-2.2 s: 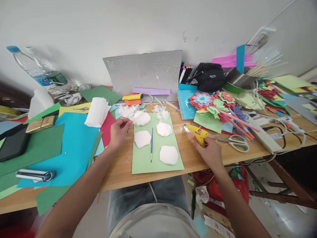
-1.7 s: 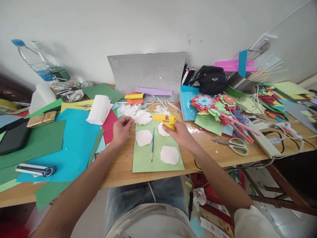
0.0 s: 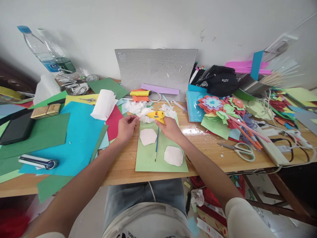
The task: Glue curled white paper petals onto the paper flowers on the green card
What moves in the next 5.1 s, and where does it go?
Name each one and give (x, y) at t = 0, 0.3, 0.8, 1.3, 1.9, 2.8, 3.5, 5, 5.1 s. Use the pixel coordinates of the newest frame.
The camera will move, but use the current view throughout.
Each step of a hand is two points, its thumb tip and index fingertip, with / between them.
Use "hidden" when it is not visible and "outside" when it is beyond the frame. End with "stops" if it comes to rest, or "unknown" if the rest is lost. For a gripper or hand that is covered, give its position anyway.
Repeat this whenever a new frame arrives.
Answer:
yellow hot glue gun: (158, 116) (158, 116) (159, 115) (164, 115) (210, 135) (207, 136) stops
thin blue paintbrush: (157, 143) (157, 143) (157, 143) (157, 143) (157, 143) (157, 143) (158, 142) (159, 112) (157, 113)
small white paper petal: (139, 118) (139, 118) (139, 118) (139, 117) (143, 117) (143, 114) stops
left hand: (140, 117)/(138, 120) (140, 117)/(138, 120) (140, 117)/(139, 120) (140, 117)/(139, 119) (142, 118)/(141, 120) (142, 115)/(141, 116) (145, 115)/(144, 117) (142, 112)/(140, 113) (142, 112)/(141, 113)
right hand: (155, 121)/(160, 126) (155, 121)/(160, 126) (155, 121)/(161, 126) (159, 121)/(164, 127) (204, 137)/(203, 136) (204, 139)/(208, 134) (160, 142)/(158, 142) (158, 114)/(156, 115) (157, 115)/(155, 115)

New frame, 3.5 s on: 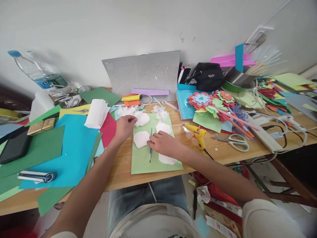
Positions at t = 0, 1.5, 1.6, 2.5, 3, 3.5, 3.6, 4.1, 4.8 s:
thin blue paintbrush: (151, 143) (148, 115) (147, 116) (145, 116) (144, 115) (154, 118) (155, 133) (154, 146) (154, 145)
left hand: (136, 119)/(137, 121) (135, 117)/(133, 118) (135, 117)/(133, 118) (133, 117)/(134, 118) (133, 133)/(134, 135) (134, 135)/(135, 136) (134, 134)/(135, 136) (127, 116)/(127, 114) (149, 108)/(153, 107)
right hand: (153, 143)/(152, 144) (148, 117)/(146, 118) (147, 118)/(145, 118) (145, 117)/(142, 118) (144, 118)/(141, 118) (153, 122)/(150, 122) (155, 134)/(150, 134) (156, 146)/(153, 146) (170, 144)/(166, 143)

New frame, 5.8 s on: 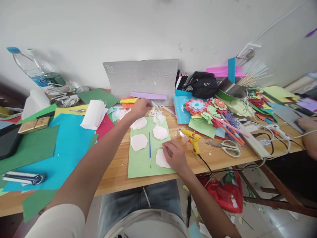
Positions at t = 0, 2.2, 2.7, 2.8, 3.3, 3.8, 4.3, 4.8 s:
left hand: (150, 108)/(152, 109) (160, 208)/(156, 215) (149, 186)/(149, 195) (150, 185)/(149, 194) (150, 185)/(149, 194) (150, 190)/(150, 198) (158, 176)/(159, 178) (161, 153)/(162, 151)
right hand: (165, 147)/(162, 147) (183, 174)/(178, 172) (187, 172)/(183, 172) (187, 180)/(184, 181) (172, 171)/(174, 169) (175, 184)/(172, 185) (178, 152)/(177, 147) (172, 141)/(170, 135)

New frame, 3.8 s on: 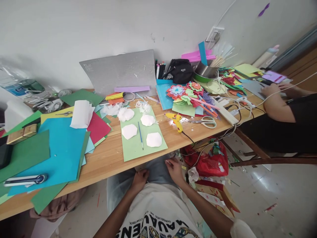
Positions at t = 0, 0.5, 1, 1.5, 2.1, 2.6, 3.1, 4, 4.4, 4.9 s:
small white paper petal: hidden hidden hidden hidden (133, 123) (133, 124) (133, 123) (132, 123) (123, 118) (121, 115)
left hand: (148, 172)/(149, 178) (146, 152)/(149, 154) (149, 136)/(150, 135) (146, 134)/(148, 135) (132, 121)/(136, 123) (135, 124)/(135, 127) (134, 123)/(133, 126) (133, 122)/(133, 126) (123, 119)/(123, 121) (119, 115)/(120, 116)
right hand: (167, 161)/(165, 162) (164, 133)/(163, 129) (159, 125)/(156, 121) (154, 121)/(153, 122) (136, 125)/(133, 124) (135, 123)/(134, 125) (134, 121)/(134, 124) (133, 122)/(133, 124) (147, 124)/(145, 125) (176, 124)/(181, 119)

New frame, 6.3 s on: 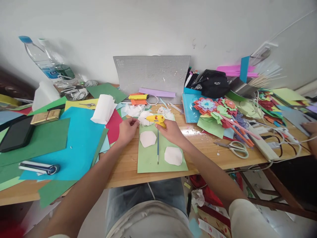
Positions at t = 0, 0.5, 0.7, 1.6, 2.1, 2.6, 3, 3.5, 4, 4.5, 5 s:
yellow hot glue gun: (158, 120) (156, 118) (156, 119) (155, 119) (156, 119) (175, 117) (204, 133) stops
thin blue paintbrush: (158, 146) (158, 146) (158, 146) (158, 146) (158, 146) (158, 146) (158, 146) (158, 146) (158, 146) (157, 144) (155, 119)
right hand: (156, 124)/(160, 129) (154, 124)/(157, 127) (154, 124)/(157, 127) (154, 123)/(158, 127) (155, 124)/(159, 128) (170, 122)/(175, 129) (198, 135)/(198, 135) (197, 136)/(202, 136) (189, 142)/(186, 139) (161, 149)/(161, 151) (158, 120)/(155, 121)

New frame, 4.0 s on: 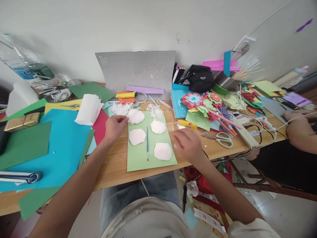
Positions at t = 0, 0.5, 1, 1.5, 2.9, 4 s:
thin blue paintbrush: (148, 143) (146, 142) (142, 117) (141, 117) (140, 116) (146, 143)
left hand: (129, 119)/(129, 120) (131, 118)/(130, 122) (130, 118)/(130, 122) (131, 118)/(130, 121) (129, 120)/(130, 124) (116, 114)/(116, 111)
right hand: (176, 137)/(173, 134) (149, 146)/(150, 148) (144, 118)/(142, 119) (142, 118)/(139, 118) (140, 118)/(138, 118) (151, 147)/(145, 146)

